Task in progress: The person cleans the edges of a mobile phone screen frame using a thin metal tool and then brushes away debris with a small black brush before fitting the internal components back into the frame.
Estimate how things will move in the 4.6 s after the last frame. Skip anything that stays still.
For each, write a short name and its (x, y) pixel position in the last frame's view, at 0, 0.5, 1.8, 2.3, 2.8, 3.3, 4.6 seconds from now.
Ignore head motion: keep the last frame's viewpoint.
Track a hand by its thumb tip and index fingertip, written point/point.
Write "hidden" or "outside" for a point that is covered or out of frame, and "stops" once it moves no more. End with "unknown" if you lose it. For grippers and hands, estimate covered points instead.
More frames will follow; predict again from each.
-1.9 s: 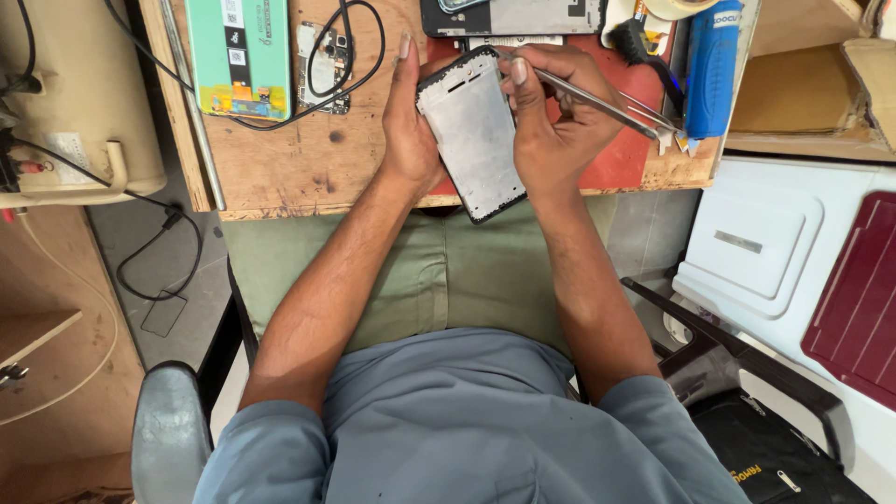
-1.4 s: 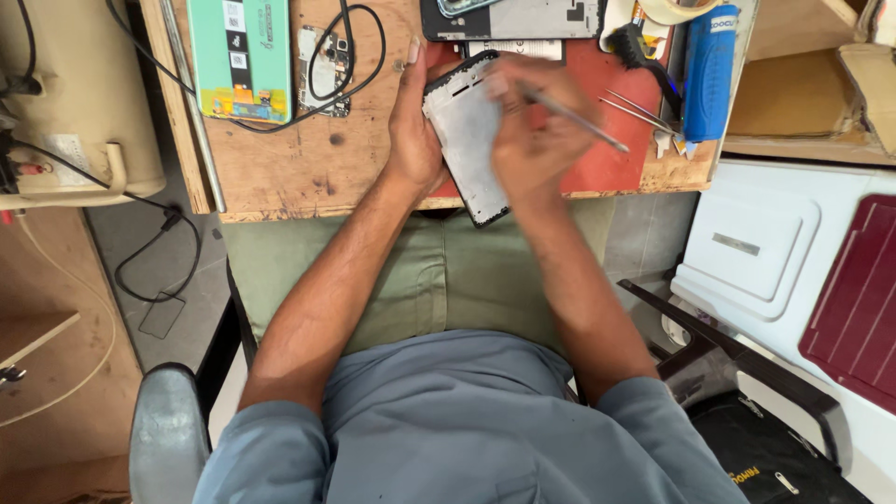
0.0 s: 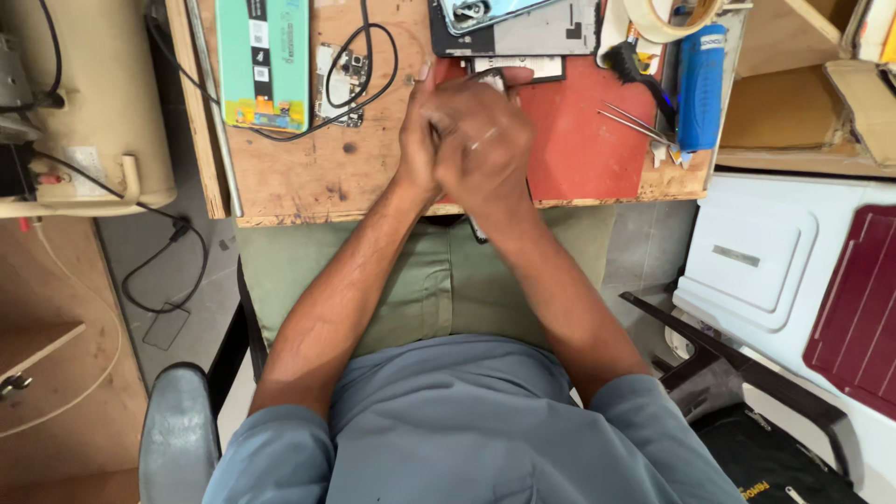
thin metal tool: (473, 141) (705, 38) (572, 170) stops
metal tweezers: (637, 125) hidden (637, 125) (550, 130) (517, 135) (515, 137) (537, 127)
left hand: (421, 69)/(480, 66) (402, 56)/(521, 73) (501, 131)/(521, 65) (490, 153)/(505, 74) (489, 137)/(485, 68) (479, 146)/(484, 73) (477, 147)/(466, 83)
right hand: (480, 98)/(463, 84) (602, 54)/(601, 62) (650, 139)/(652, 125) (553, 100)/(559, 48) (478, 124)/(492, 116) (469, 129)/(485, 124) (487, 100)/(496, 97)

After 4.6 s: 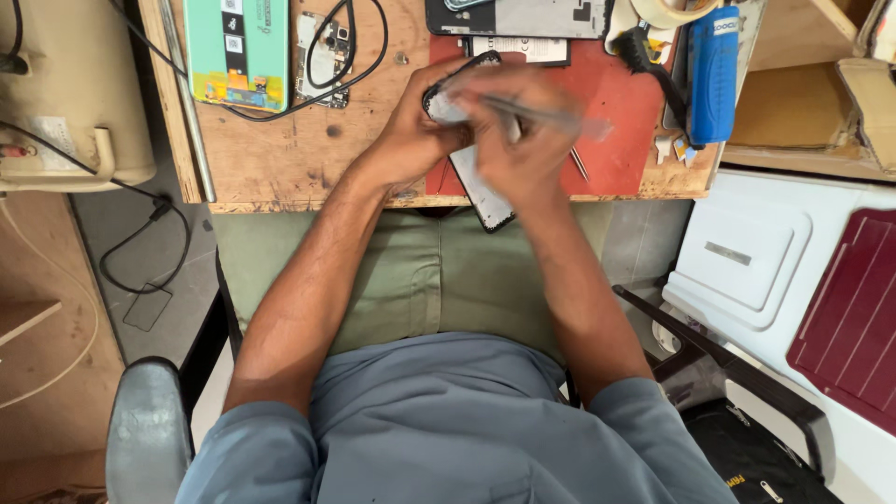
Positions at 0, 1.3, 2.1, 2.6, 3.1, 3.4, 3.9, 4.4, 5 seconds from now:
metal tweezers: (532, 112) (536, 101) (561, 91) (524, 111) (544, 110) (561, 92) (474, 169) (635, 86) (551, 128)
left hand: (469, 132)/(460, 63) (475, 133)/(467, 62) (478, 137)/(475, 65) (475, 135)/(467, 64) (483, 140)/(486, 72) (478, 139)/(487, 70) (476, 138)/(480, 62) (482, 132)/(516, 59) (487, 134)/(511, 67)
right hand: (481, 81)/(491, 78) (493, 84)/(482, 78) (487, 77)/(493, 74) (479, 92)/(470, 92) (496, 84)/(486, 84) (507, 80)/(490, 78) (464, 106)/(470, 101) (571, 73)/(577, 57) (524, 99)/(537, 103)

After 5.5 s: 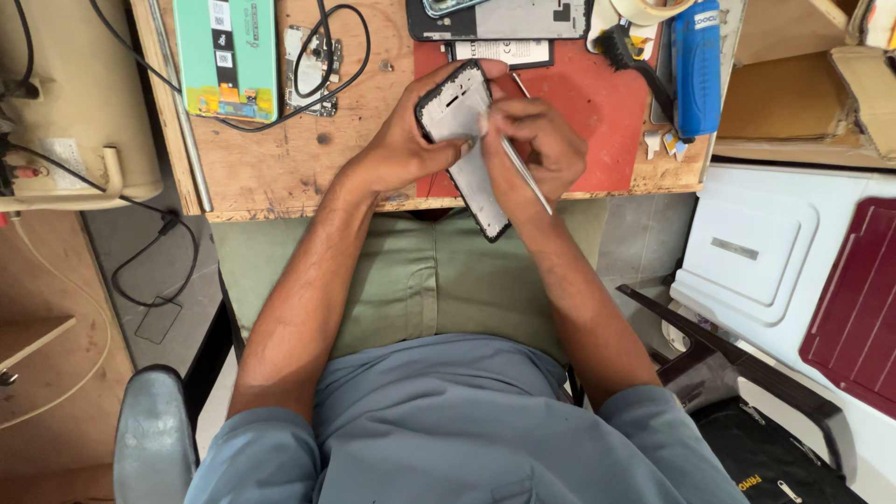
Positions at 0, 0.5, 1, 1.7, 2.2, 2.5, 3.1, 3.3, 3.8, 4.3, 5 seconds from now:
metal tweezers: (518, 162) (486, 176) (499, 168) (543, 131) (532, 109) (555, 64) (576, 41) (659, 40) (612, 132) stops
small black brush: (638, 67) (638, 67) (638, 67) (638, 67) (638, 67) (638, 67) (638, 67) (638, 67) (640, 64) (572, 87) (513, 116)
left hand: (458, 146)/(496, 75) (456, 151)/(490, 78) (466, 151)/(494, 80) (462, 151)/(485, 78) (458, 154)/(471, 73) (458, 150)/(470, 72) (462, 153)/(489, 82) (474, 158)/(507, 87) (479, 157)/(507, 85) (473, 155)/(487, 84) (464, 151)/(466, 80)
right hand: (480, 120)/(493, 124) (467, 131)/(480, 139) (473, 130)/(484, 131) (482, 103)/(494, 103) (478, 87)/(488, 86) (491, 63)/(498, 68) (506, 50)/(509, 61) (576, 36)/(577, 54) (620, 93)/(633, 76) (561, 117)/(561, 62) (482, 119)/(476, 121)

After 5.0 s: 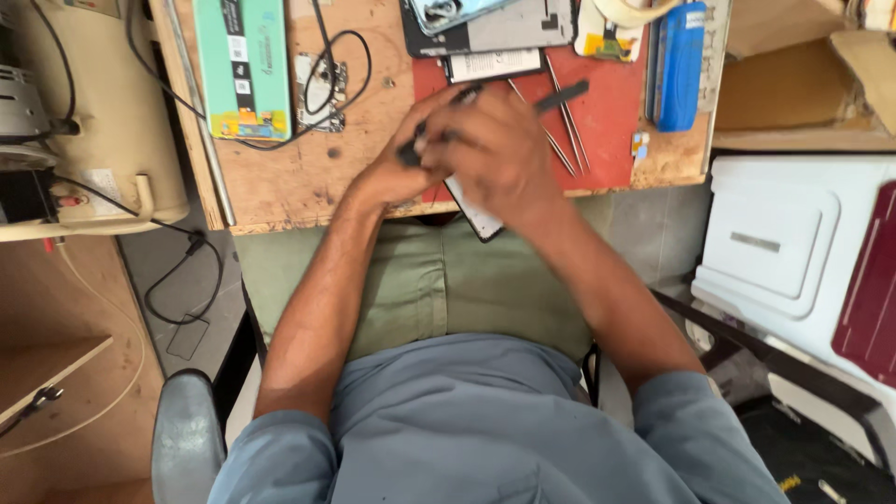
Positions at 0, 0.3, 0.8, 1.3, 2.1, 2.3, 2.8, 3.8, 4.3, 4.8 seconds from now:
phone screen frame: (469, 165) (470, 163) (465, 159) (476, 168) (470, 173) (466, 166) (614, 382) (434, 147) (487, 150) (497, 147)
small black brush: (493, 122) (515, 94) (556, 76) (507, 123) (516, 159) (576, 234) (774, 309) (651, 178) stops
left hand: (457, 160)/(454, 92) (456, 161)/(462, 94) (458, 164)/(478, 85) (465, 164)/(484, 93) (461, 163)/(479, 90) (456, 158)/(476, 81) (625, 417)/(582, 363) (503, 149)/(414, 105) (481, 133)/(479, 109) (478, 136)/(481, 94)
right hand: (464, 127)/(458, 129) (476, 109)/(465, 104) (523, 81)/(530, 55) (488, 108)/(487, 84) (487, 130)/(485, 102) (532, 201)/(530, 189) (747, 271)/(707, 216) (516, 197)/(533, 133) (512, 196)/(507, 150) (520, 166)/(543, 131)

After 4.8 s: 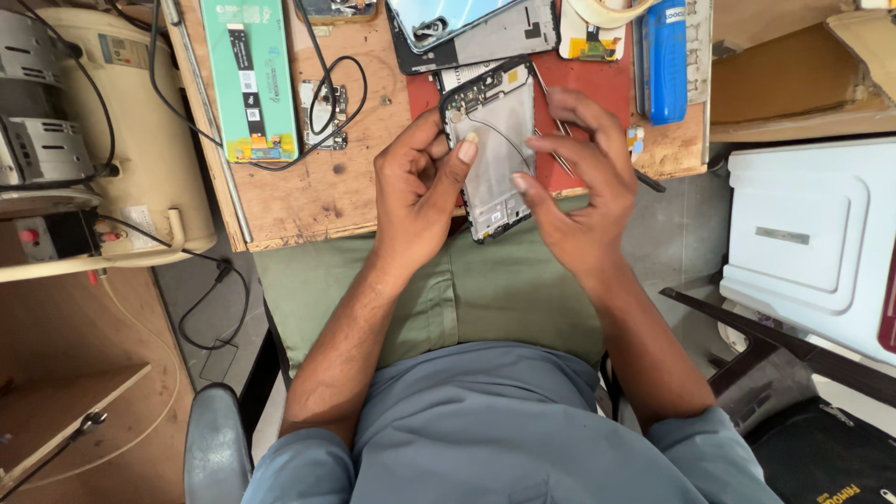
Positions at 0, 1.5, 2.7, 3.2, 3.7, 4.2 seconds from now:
phone screen frame: (491, 151) (504, 141) (511, 138) (514, 136) (520, 182) (518, 186)
left hand: (472, 141)/(474, 102) (474, 142)/(487, 114) (475, 146)/(485, 113) (473, 148)/(483, 115) (489, 158)/(504, 130) (489, 158)/(506, 133)
right hand: (517, 168)/(535, 133) (485, 133)/(493, 134) (483, 136)/(490, 137) (488, 151)/(496, 136) (516, 133)/(526, 103) (508, 134)/(525, 114)

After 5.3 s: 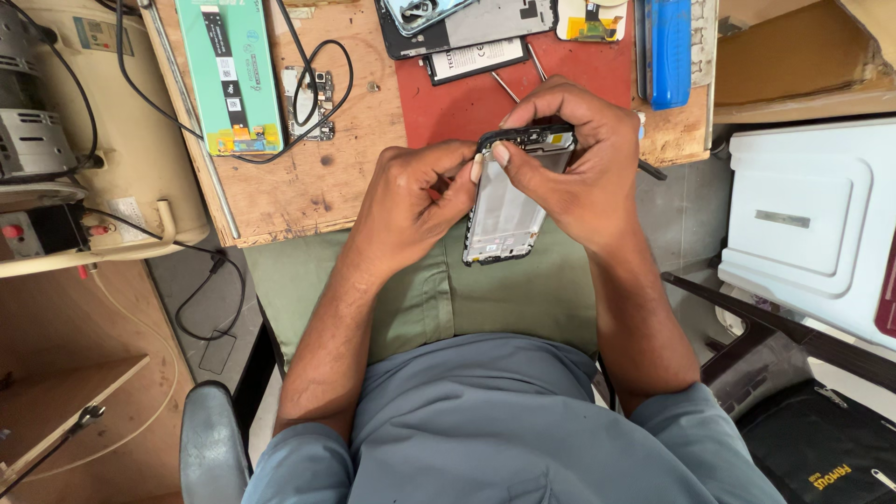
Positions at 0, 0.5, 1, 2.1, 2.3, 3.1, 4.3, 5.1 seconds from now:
phone screen frame: (512, 193) (510, 195) (552, 173) (541, 132) (464, 126) (448, 135) (455, 148) (448, 249)
small black brush: (650, 169) (650, 169) (650, 169) (650, 169) (650, 169) (522, 80) (458, 71) (588, 86)
left hand: (476, 168)/(485, 162) (475, 167)/(488, 153) (497, 191)/(520, 136) (540, 182)/(480, 57) (473, 159)/(454, 49) (460, 135)/(453, 74) (461, 140)/(449, 93) (425, 242)/(494, 123)
right hand: (497, 146)/(513, 127) (498, 142)/(515, 126) (568, 105)/(589, 99) (538, 160)/(576, 74) (633, 74)/(671, 11) (495, 77)/(477, 51) (455, 70)/(431, 59) (611, 98)/(610, 60)

